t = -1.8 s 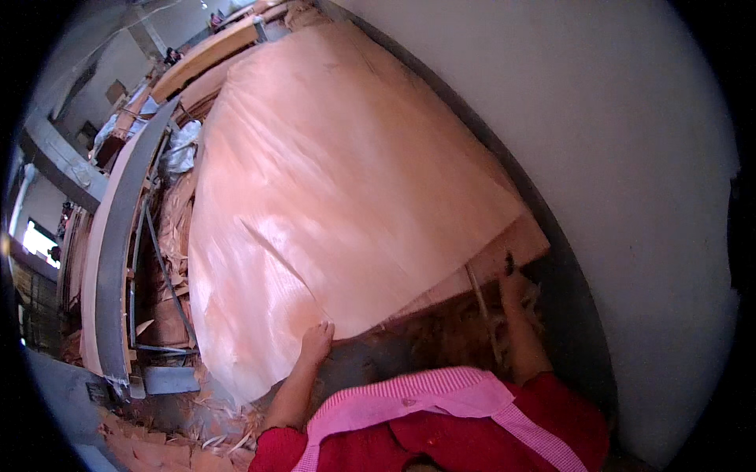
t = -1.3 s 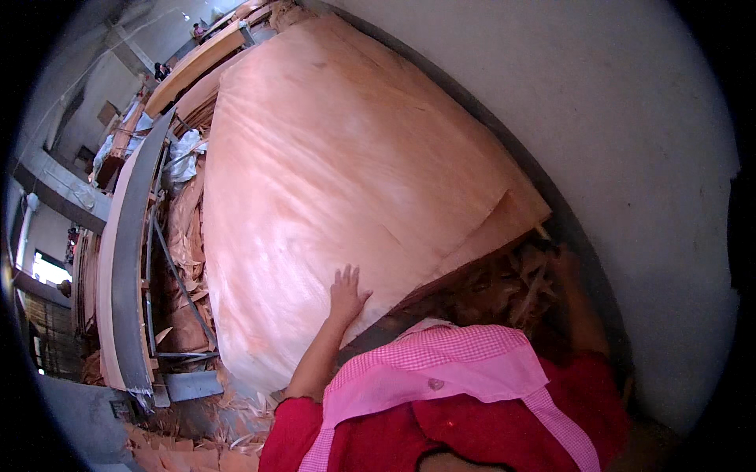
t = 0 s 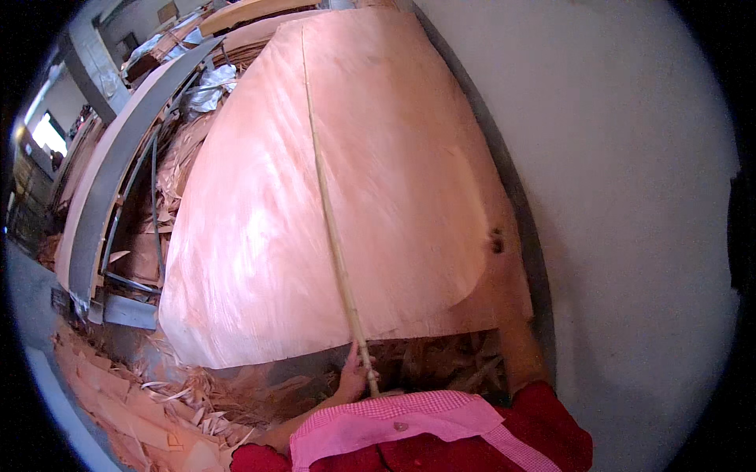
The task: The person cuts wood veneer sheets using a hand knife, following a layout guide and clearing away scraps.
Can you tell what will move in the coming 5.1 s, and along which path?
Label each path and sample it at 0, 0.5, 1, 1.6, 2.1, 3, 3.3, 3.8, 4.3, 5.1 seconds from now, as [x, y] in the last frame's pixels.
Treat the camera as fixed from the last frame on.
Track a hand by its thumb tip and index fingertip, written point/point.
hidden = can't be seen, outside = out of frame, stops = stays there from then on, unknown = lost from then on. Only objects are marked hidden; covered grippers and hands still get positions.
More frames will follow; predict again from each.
long bamboo stick: [326, 206] [374, 393] [324, 303] [309, 267] [396, 296] [389, 273] [401, 248] [398, 274] [343, 258] [400, 264]
black hand knife: [496, 241] [242, 311] [317, 257] [355, 264] [425, 351] [416, 320] [433, 287] [431, 293] [365, 305] [529, 279]
large taped veneer sheet: [337, 195] [252, 222] [228, 248] [208, 243] [238, 232] [245, 205] [248, 219] [254, 249] [265, 251] [353, 235]
left hand: [369, 361]/[356, 338] [374, 369]/[369, 348] [362, 338]/[366, 325] [194, 361]/[201, 350] [200, 380]/[192, 373] [191, 323]/[186, 324] [172, 299]/[173, 297] [192, 314]/[193, 313] [207, 306]/[190, 299] [259, 330]/[272, 315]
right hand: [485, 239]/[487, 233] [253, 310]/[255, 307] [301, 273]/[304, 272] [339, 289]/[348, 297] [407, 353]/[413, 353] [401, 323]/[403, 329] [417, 296]/[420, 303] [414, 299]/[420, 305] [353, 314]/[373, 297] [517, 281]/[525, 282]

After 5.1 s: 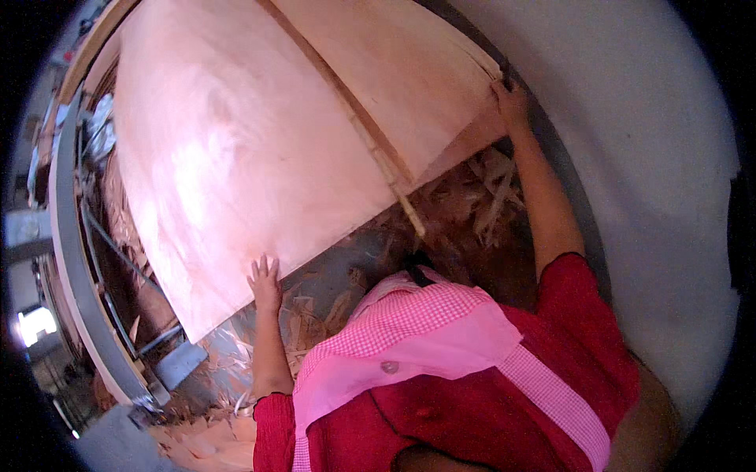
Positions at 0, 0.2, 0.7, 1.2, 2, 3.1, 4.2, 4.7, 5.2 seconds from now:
long bamboo stick: [358, 127] [358, 127] [358, 127] [358, 127] [358, 127] [331, 67] [163, 152] [93, 248] [97, 371]
black hand knife: [506, 77] [521, 89] [518, 127] [487, 143] [486, 130] [434, 107] [348, 173] [221, 255] [132, 366]
large taped veneer sheet: [295, 124] [301, 123] [297, 128] [254, 122] [240, 120] [229, 126] [209, 190] [92, 268] [92, 268]
left hand: [276, 281]/[276, 258] [273, 285]/[274, 262] [279, 285]/[272, 263] [226, 313]/[227, 330] [225, 312]/[218, 329] [237, 290]/[233, 298] [211, 319]/[217, 320] [240, 365]/[237, 364] [182, 409]/[181, 405]
right hand: [494, 82]/[502, 81] [509, 93]/[514, 92] [506, 126]/[514, 132] [473, 133]/[473, 137] [473, 128]/[474, 135] [428, 121]/[435, 126] [333, 179]/[344, 184] [219, 260]/[229, 265] [135, 371]/[139, 372]

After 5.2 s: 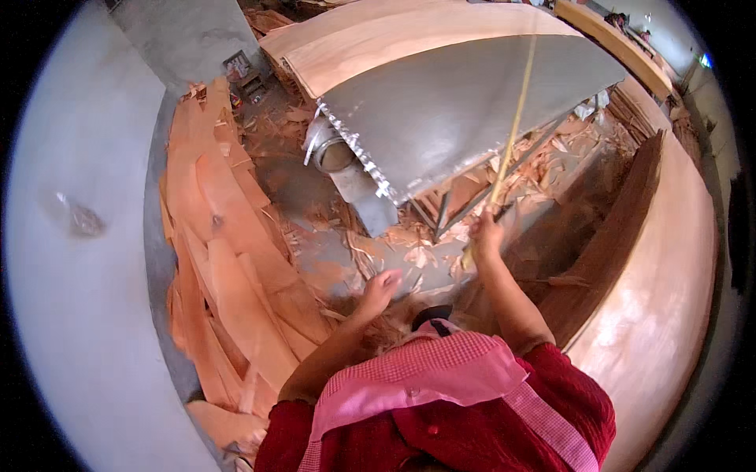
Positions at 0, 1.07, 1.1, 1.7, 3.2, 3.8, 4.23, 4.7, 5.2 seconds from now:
long bamboo stick: [517, 118] [311, 72] [311, 72] [339, 48] [365, 118] [384, 173] [410, 176] [450, 195] [489, 215]
black hand knife: [502, 212] [334, 97] [335, 99] [323, 47] [376, 134] [381, 213] [404, 219] [444, 306] [478, 336]
large veneer sheet with a hole: [402, 38] [365, 78] [366, 78] [359, 72] [369, 67] [397, 83] [409, 88] [448, 109] [467, 138]
left hand: [397, 280]/[399, 274] [267, 109]/[263, 113] [267, 108]/[263, 112] [285, 90]/[287, 90] [280, 89]/[287, 92] [307, 107]/[310, 107] [308, 108]/[310, 110] [332, 137]/[334, 136] [352, 178]/[355, 182]
right hand: [486, 208]/[482, 216] [335, 99]/[333, 97] [336, 100]/[334, 98] [324, 46]/[324, 48] [366, 135]/[362, 144] [385, 202]/[377, 214] [396, 212]/[392, 219] [439, 297]/[432, 303] [473, 328]/[465, 335]

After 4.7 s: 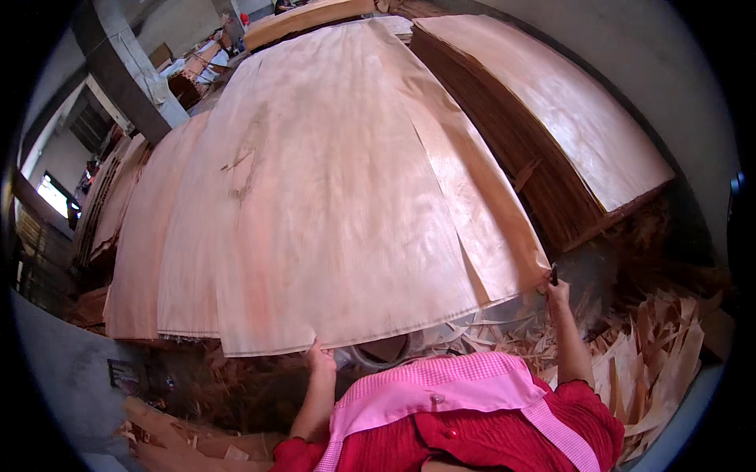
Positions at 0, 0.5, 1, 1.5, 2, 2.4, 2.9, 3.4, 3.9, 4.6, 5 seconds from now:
long bamboo stick: [487, 234] [504, 211] [518, 191] [507, 192] [516, 199] [456, 119] [399, 151] [399, 190] [382, 188] stops
black hand knife: [553, 275] [569, 257] [562, 251] [549, 256] [547, 255] [536, 250] [438, 235] [429, 243] [410, 255] [356, 336] [372, 290]
large veneer sheet with a hole: [354, 195] [390, 193] [408, 175] [402, 178] [409, 175] [402, 175] [349, 263] stops
left hand: [318, 336]/[314, 333] [408, 329]/[405, 329] [380, 291]/[361, 271] unknown
right hand: [544, 278]/[546, 285] [562, 259]/[565, 267] [551, 257]/[555, 258] [538, 262]/[540, 255] [535, 266]/[541, 249] [524, 259]/[522, 244] [435, 241]/[439, 229] [425, 248]/[423, 235] [403, 255]/[397, 253] [356, 351]/[356, 348] [363, 302]/[362, 298]

